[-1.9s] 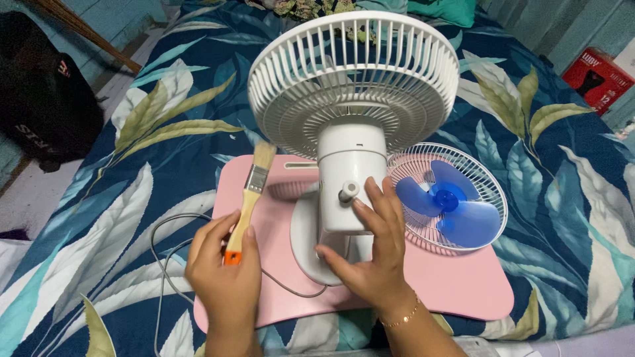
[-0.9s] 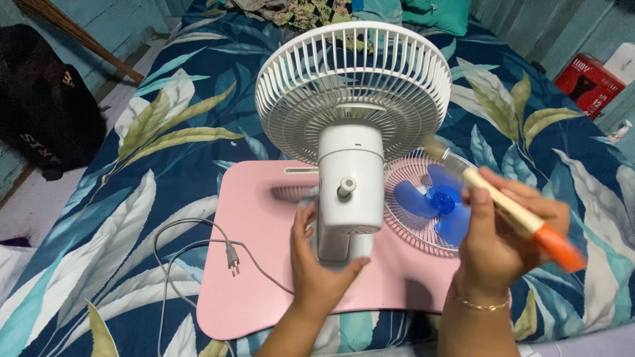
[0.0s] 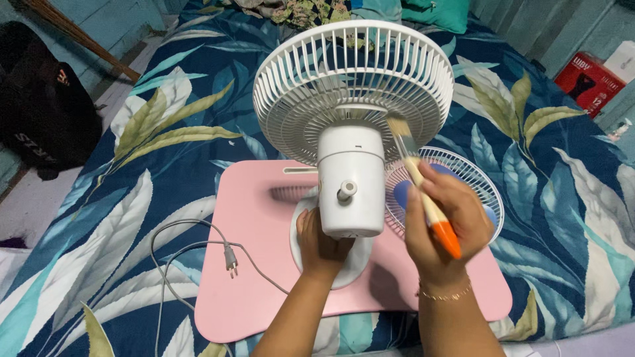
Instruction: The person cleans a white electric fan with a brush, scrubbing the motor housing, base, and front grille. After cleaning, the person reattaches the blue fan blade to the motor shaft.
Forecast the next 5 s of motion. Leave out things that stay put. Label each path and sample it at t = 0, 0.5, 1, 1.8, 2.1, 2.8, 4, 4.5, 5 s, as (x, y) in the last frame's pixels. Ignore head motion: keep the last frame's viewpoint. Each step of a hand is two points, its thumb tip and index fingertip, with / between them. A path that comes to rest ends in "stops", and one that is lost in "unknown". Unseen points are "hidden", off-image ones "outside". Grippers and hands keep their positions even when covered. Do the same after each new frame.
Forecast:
wooden paintbrush with orange tip: (423, 183) (386, 160) (433, 151) (464, 227) (459, 195) (390, 165) (406, 185) (452, 236) (485, 220)
left hand: (358, 227)/(339, 206) (359, 226)/(336, 203) (348, 246)/(295, 183) (369, 248)/(333, 181) (373, 237)/(335, 187) (369, 245)/(330, 180) (368, 246)/(328, 185) (392, 282)/(366, 252) (296, 251)/(296, 255)
right hand: (413, 185)/(429, 183) (375, 159)/(384, 151) (434, 144)/(444, 141) (452, 226)/(458, 215) (464, 188)/(471, 183) (378, 156)/(386, 159) (406, 174)/(416, 174) (458, 221)/(467, 218) (496, 207)/(504, 205)

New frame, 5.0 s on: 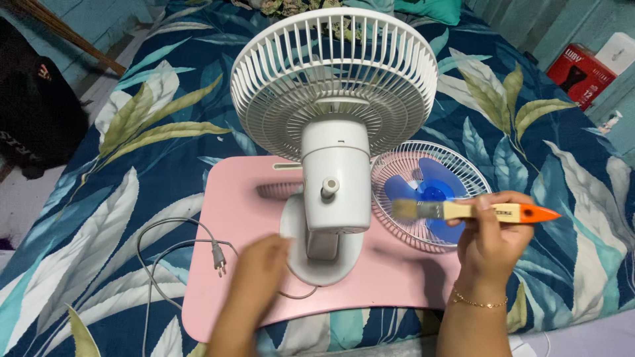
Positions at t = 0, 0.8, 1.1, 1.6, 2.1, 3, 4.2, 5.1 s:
wooden paintbrush with orange tip: (474, 211) (279, 195) (301, 99) (336, 130) (446, 156) (435, 188) (331, 265) (320, 266)
left hand: (287, 245)/(287, 249) (339, 240)/(316, 212) (337, 240)/(313, 207) (337, 239)/(312, 207) (336, 240)/(309, 207) (320, 231)/(297, 196) (309, 207)/(266, 157) (310, 209)/(267, 156)
right hand: (485, 198)/(493, 196) (281, 215)/(287, 202) (279, 119)/(300, 114) (321, 139)/(332, 131) (472, 138)/(467, 139) (444, 207)/(449, 196) (341, 286)/(337, 279) (334, 280)/(327, 272)

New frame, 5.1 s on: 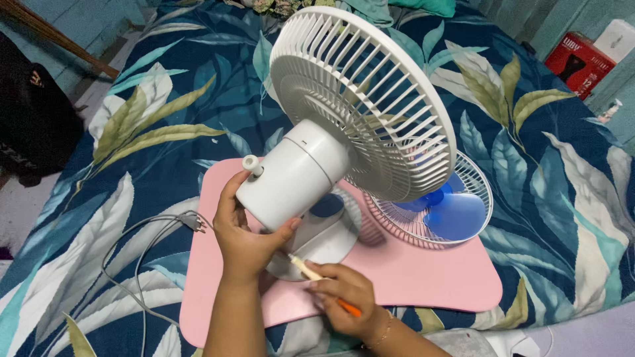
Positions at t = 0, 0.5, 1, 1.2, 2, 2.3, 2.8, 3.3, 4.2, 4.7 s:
wooden paintbrush with orange tip: (314, 278) (391, 228) (383, 225) (316, 273) (344, 291) (391, 253) (427, 255) (370, 287) (349, 273) (312, 268)
white electric fan: (319, 154) (323, 152) (319, 155) (321, 154) (323, 152) (318, 147) (311, 143) (317, 151) (322, 166) (318, 165)
left hand: (299, 222)/(254, 169) (301, 221)/(253, 171) (303, 223)/(253, 173) (306, 223)/(253, 174) (301, 229)/(287, 208) (311, 231)/(297, 213) (325, 233)/(291, 196) (347, 225)/(316, 215) (354, 231)/(322, 221) (359, 235)/(331, 220)
right hand: (328, 292)/(320, 284) (392, 244)/(396, 240) (386, 245)/(409, 235) (334, 284)/(362, 268) (356, 319)/(381, 312) (411, 280)/(440, 262) (470, 283)/(464, 255) (356, 319)/(359, 313) (351, 299)/(342, 284) (309, 302)/(300, 276)

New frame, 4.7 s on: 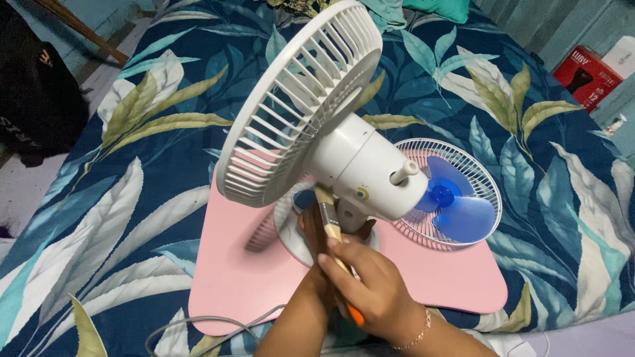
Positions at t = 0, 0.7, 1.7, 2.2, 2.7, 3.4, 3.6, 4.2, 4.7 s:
wooden paintbrush with orange tip: (336, 248) (326, 223) (349, 240) (419, 263) (426, 246) (418, 239) (416, 234) (409, 221) (391, 224)
white electric fan: (338, 152) (345, 153) (345, 148) (339, 148) (343, 149) (343, 148) (334, 136) stops
left hand: (373, 224)/(347, 207) (375, 216)/(350, 199) (340, 232)/(325, 210) (361, 236)/(327, 202) (364, 234)/(336, 209) (361, 233)/(334, 208) (351, 231)/(328, 196) (361, 215)/(334, 190) (327, 212)/(323, 187)
right hand: (331, 281)/(324, 254) (321, 248)/(310, 225) (346, 258)/(337, 239) (420, 270)/(416, 261) (447, 246)/(440, 239) (440, 236)/(435, 228) (440, 236)/(433, 230) (433, 220)/(438, 216) (407, 221)/(406, 217)

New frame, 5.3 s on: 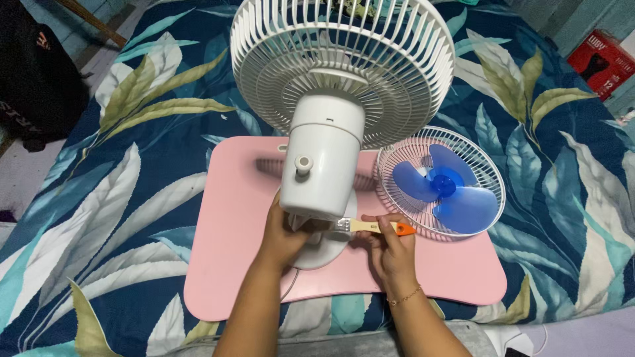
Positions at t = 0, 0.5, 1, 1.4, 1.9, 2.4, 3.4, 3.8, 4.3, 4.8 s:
wooden paintbrush with orange tip: (365, 226) (369, 230) (379, 217) (389, 212) (394, 210) (383, 214) (408, 209) (318, 276) (369, 232) (359, 243)
white electric fan: (329, 122) (329, 123) (343, 126) (346, 125) (342, 127) (335, 145) (340, 142) (339, 118) stops
left hand: (324, 225)/(305, 181) (320, 216)/(312, 194) (314, 207)/(314, 186) (332, 200)/(313, 172) (317, 205)/(300, 178) (295, 209)/(285, 180) (303, 203)/(289, 184) (316, 195)/(293, 172) stops
right hand: (387, 219)/(386, 219) (379, 227)/(377, 229) (393, 215)/(391, 218) (397, 214)/(388, 211) (412, 209)/(404, 206) (401, 209)/(396, 204) (415, 217)/(413, 211) (322, 282)/(321, 276) (368, 237)/(368, 234) (368, 239)/(365, 238)

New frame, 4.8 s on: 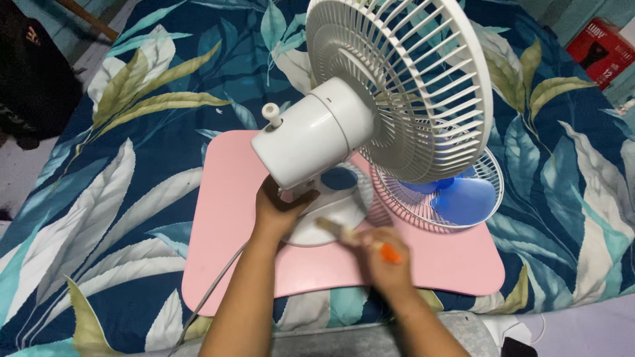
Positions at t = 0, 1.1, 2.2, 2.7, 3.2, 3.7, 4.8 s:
wooden paintbrush with orange tip: (359, 241) (393, 226) (363, 259) (380, 229) (321, 265) (375, 232) (407, 211)
left hand: (317, 195)/(295, 170) (268, 226)/(256, 194) (268, 225)/(260, 193) (268, 223)/(260, 195) (268, 224)/(261, 197) (276, 227)/(268, 201) (266, 227)/(249, 206)
right hand: (368, 237)/(365, 236) (397, 227)/(399, 226) (362, 263)/(362, 261) (390, 229)/(388, 227) (317, 277)/(317, 269) (380, 237)/(380, 231) (415, 219)/(412, 212)

